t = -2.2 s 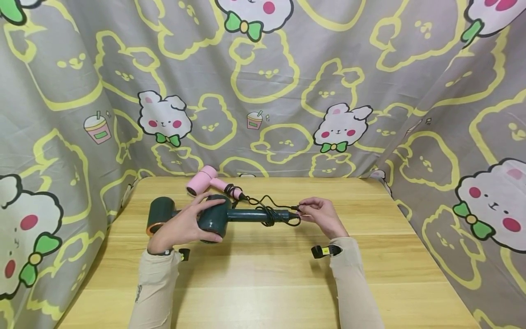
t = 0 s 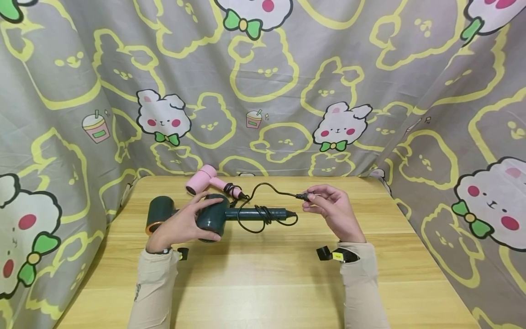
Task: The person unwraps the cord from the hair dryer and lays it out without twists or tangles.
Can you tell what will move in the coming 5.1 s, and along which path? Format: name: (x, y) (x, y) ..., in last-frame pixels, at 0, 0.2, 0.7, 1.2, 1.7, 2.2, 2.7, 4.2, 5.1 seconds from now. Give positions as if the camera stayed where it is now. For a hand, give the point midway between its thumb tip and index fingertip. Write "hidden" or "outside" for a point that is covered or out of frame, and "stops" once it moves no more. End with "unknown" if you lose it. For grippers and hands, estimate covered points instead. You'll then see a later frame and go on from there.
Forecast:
right hand: (309, 196) (309, 197) (305, 206) (298, 212) (300, 223) (305, 225) (303, 221) (299, 196) (302, 196)

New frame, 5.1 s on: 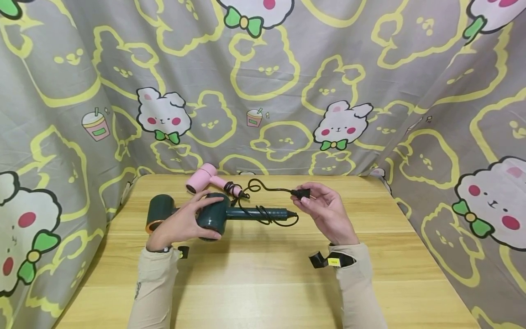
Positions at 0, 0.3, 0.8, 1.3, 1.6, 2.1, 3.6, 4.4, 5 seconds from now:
left hand: (222, 218) (221, 218) (220, 216) (218, 215) (218, 215) (217, 214) (220, 216) (227, 221) (229, 226)
right hand: (303, 195) (305, 200) (309, 213) (314, 232) (311, 233) (306, 222) (292, 210) (301, 192) (317, 183)

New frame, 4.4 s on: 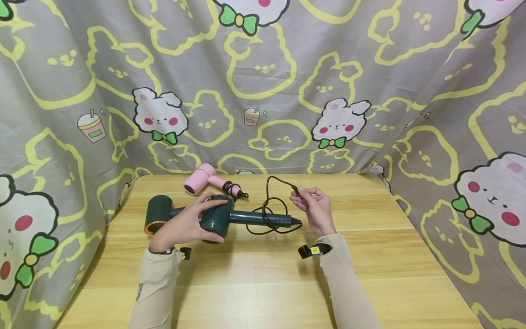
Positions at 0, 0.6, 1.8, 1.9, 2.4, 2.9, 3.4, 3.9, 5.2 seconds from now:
dark green hair dryer with black cord: (227, 218) (229, 221) (225, 221) (226, 219) (217, 206) (212, 202) (212, 200) (213, 201) (220, 215)
left hand: (225, 221) (228, 226) (224, 226) (223, 224) (215, 213) (209, 209) (207, 208) (207, 209) (216, 219)
right hand: (299, 190) (315, 181) (355, 180) (352, 182) (334, 187) (306, 197) (279, 214) (267, 221) (292, 189)

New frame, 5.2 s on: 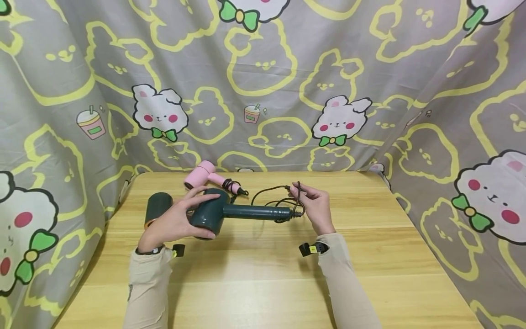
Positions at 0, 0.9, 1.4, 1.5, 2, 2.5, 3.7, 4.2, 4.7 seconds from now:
dark green hair dryer with black cord: (220, 212) (212, 202) (208, 200) (207, 200) (204, 198) (198, 194) (200, 203) (203, 211) (203, 212)
left hand: (216, 217) (207, 209) (202, 206) (202, 206) (198, 204) (188, 201) (193, 209) (198, 217) (200, 219)
right hand: (292, 187) (300, 181) (302, 180) (302, 179) (296, 183) (297, 196) (393, 223) (350, 271) (338, 276)

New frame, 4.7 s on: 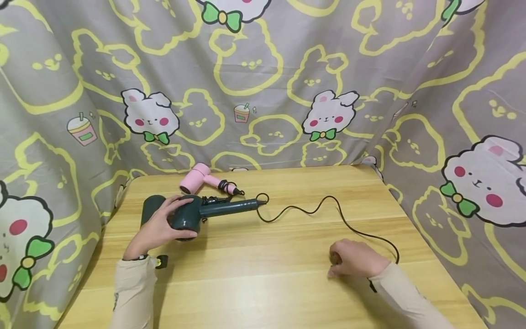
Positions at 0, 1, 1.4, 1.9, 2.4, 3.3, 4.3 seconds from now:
dark green hair dryer with black cord: (198, 212) (193, 223) (191, 230) (186, 233) (186, 235) (192, 233) (192, 233)
dark green hair dryer with copper ring: (153, 207) (153, 207) (153, 207) (153, 207) (153, 207) (153, 207) (161, 215)
left hand: (194, 219) (188, 226) (187, 232) (183, 235) (180, 236) (113, 204) (138, 212)
right hand: (332, 268) (340, 213) (353, 208) (350, 207) (346, 207) (274, 171) (218, 199)

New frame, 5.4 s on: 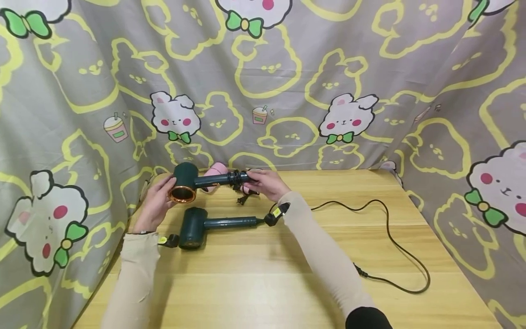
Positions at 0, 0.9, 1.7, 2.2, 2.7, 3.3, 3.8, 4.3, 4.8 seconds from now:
dark green hair dryer with copper ring: (195, 182) (241, 186) (239, 196) (235, 198) (234, 201) (236, 203) stops
left hand: (171, 176) (223, 184) (234, 197) (230, 198) (233, 204) (234, 206) stops
right hand: (246, 174) (291, 182) (288, 190) (284, 194) (285, 197) (287, 200) (288, 207) (302, 193) (301, 192)

